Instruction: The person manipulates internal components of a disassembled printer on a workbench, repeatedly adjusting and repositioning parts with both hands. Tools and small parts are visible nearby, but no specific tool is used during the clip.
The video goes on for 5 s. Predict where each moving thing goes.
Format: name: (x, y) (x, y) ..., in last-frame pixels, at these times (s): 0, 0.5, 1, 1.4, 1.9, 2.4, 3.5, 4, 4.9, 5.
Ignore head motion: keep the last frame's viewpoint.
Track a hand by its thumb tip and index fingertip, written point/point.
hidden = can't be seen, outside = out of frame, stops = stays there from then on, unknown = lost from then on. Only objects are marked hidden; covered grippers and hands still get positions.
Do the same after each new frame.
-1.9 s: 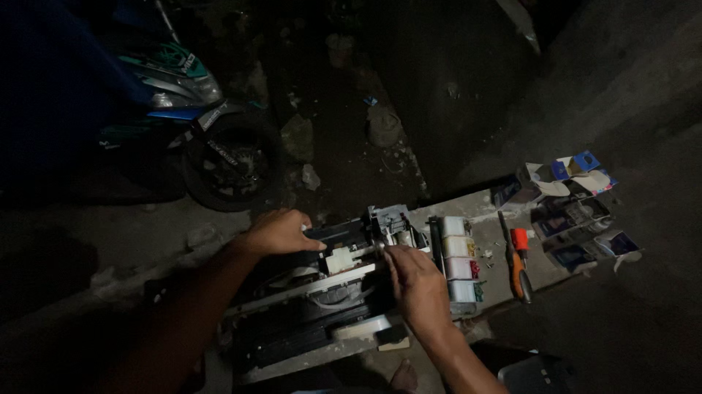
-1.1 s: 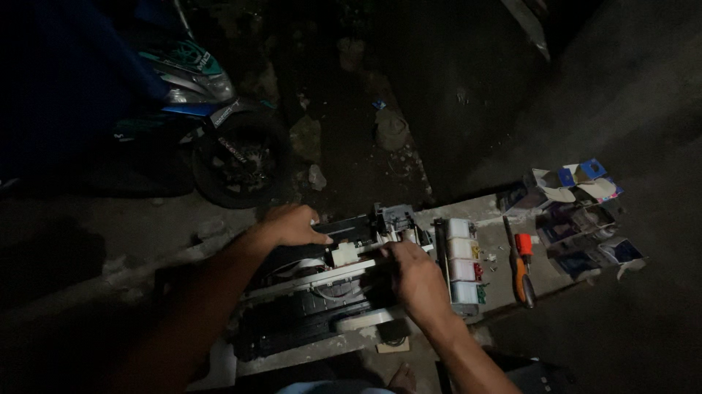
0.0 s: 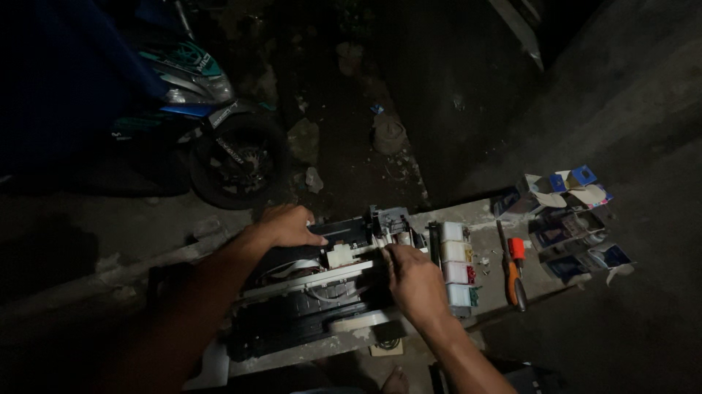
small dark cleaning brush: (384, 251) (388, 249) (384, 237) (395, 235) (410, 231) (426, 227) (449, 222) (418, 228) (431, 215) (416, 221)
right hand: (389, 257)/(393, 256) (396, 261)/(394, 253) (386, 245)/(388, 235) (378, 249)/(377, 235) (381, 239)/(383, 239) (436, 223)/(433, 220) (469, 216)/(464, 218) (426, 227)/(424, 220) (439, 216)/(437, 218) (426, 217)/(425, 217)

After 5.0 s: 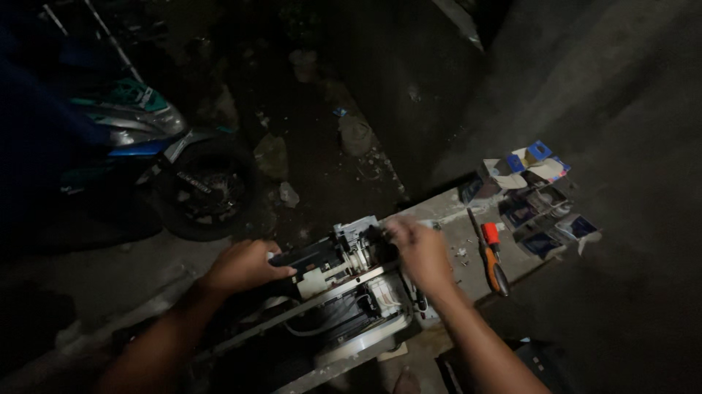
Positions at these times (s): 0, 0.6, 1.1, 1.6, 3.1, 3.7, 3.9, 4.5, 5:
small dark cleaning brush: (381, 229) (384, 211) (372, 210) (358, 220) (365, 211) (353, 215) (365, 212) (372, 209) (376, 209)
disassembled inkjet printer: (307, 316) (303, 312) (311, 303) (311, 307) (309, 309) (308, 306) (310, 301) (310, 308) (310, 310)
right hand: (389, 224)/(390, 223) (389, 198)/(383, 203) (373, 201)/(376, 200) (369, 209)/(369, 207) (374, 203)/(372, 206) (358, 200)/(359, 203) (366, 206)/(366, 210) (381, 209)/(379, 202) (373, 206)/(376, 203)

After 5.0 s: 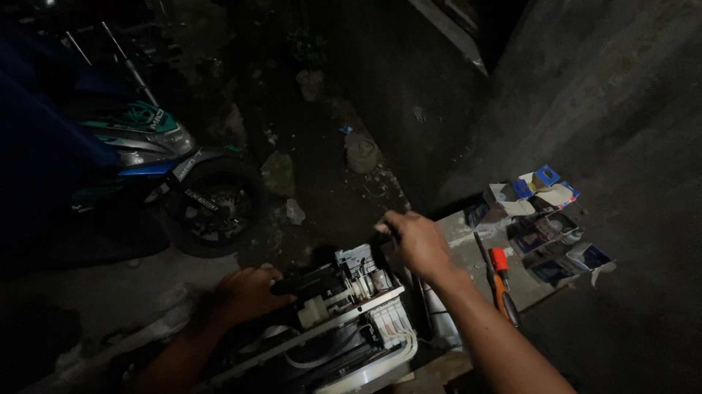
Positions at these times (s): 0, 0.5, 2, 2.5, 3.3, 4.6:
small dark cleaning brush: (381, 235) (373, 237) (374, 234) (368, 235) (368, 232) (387, 218)
right hand: (378, 233)/(380, 229) (379, 232)/(372, 218) (383, 241)/(369, 230) (381, 231)/(365, 221) (377, 234)/(360, 222) (394, 205)/(393, 203)

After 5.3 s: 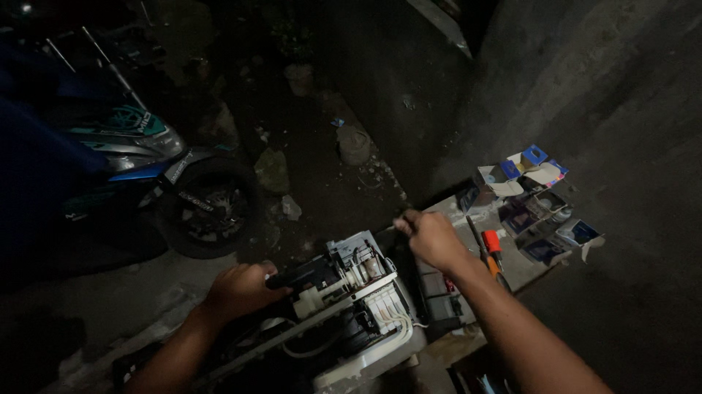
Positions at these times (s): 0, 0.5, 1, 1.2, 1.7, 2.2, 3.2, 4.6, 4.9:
small dark cleaning brush: (389, 229) (385, 231) (365, 236) (360, 235) (368, 237) (359, 247) hidden (388, 313) (384, 316)
right hand: (393, 220)/(399, 226) (389, 223)/(396, 224) (370, 236)/(372, 231) (369, 237)/(373, 239) (375, 241)/(377, 231) (366, 246)/(365, 242) (361, 254)/(366, 257) (380, 294)/(367, 271) (384, 301)/(379, 284)

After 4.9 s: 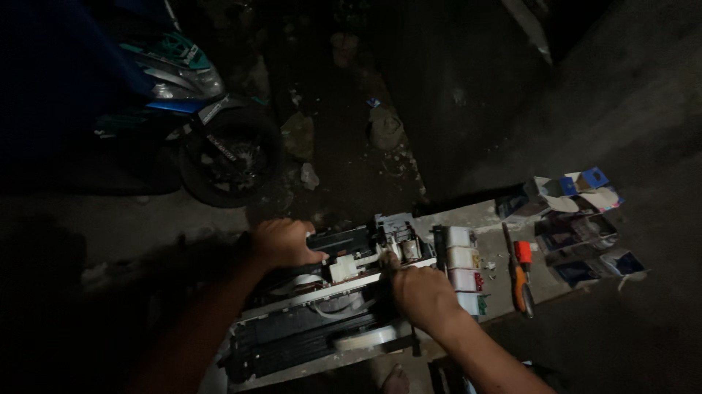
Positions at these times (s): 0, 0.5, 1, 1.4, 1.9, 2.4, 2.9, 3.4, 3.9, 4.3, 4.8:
small dark cleaning brush: (403, 303) (405, 297) hidden hidden hidden hidden hidden (413, 247) (409, 242) (397, 260) (413, 305)
left hand: (322, 262)/(306, 236) (323, 262)/(308, 234) (323, 262)/(307, 233) (323, 261)/(307, 231) (322, 263)/(306, 234) (325, 263)/(307, 235) (331, 241)/(304, 256) (330, 242)/(305, 251) (332, 240)/(304, 251) (330, 242)/(304, 246) (329, 242)/(302, 254)
right hand: (406, 289)/(403, 272) (414, 280)/(401, 248) (371, 257)/(372, 250) (368, 259)/(369, 255) (370, 261)/(380, 261) (369, 261)/(372, 253) (368, 262)/(372, 257) (423, 249)/(427, 241) (406, 252)/(419, 244) (412, 271)/(403, 268) (409, 294)/(409, 292)

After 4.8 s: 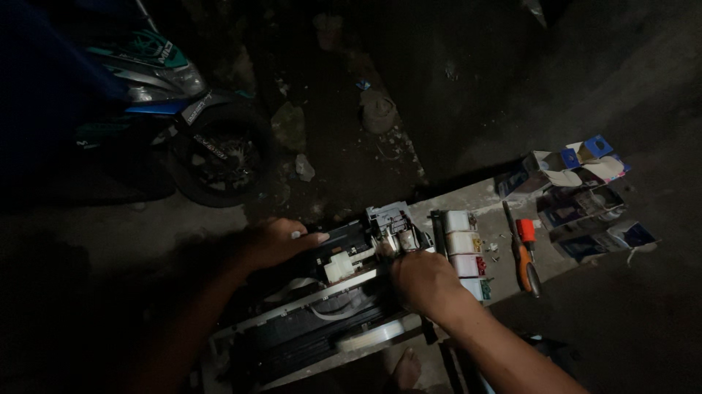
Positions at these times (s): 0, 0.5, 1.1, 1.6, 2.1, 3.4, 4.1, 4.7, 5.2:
small dark cleaning brush: (412, 295) (414, 289) (419, 286) (413, 242) (372, 252) (403, 240) (449, 267) (462, 313) (450, 319)
left hand: (322, 239)/(297, 253) (324, 241)/(299, 255) (329, 242)/(303, 249) (328, 247)/(306, 247) (324, 249)/(305, 249) (320, 254)/(310, 240) (322, 253)/(305, 231) (314, 252)/(301, 231) (316, 254)/(305, 241)
right hand: (408, 285)/(408, 282) (416, 289)/(416, 276) (415, 279)/(425, 271) (435, 242)/(428, 231) (385, 256)/(378, 250) (420, 240)/(416, 231) (468, 253)/(467, 254) (482, 325)/(472, 315) (454, 336)/(452, 314)

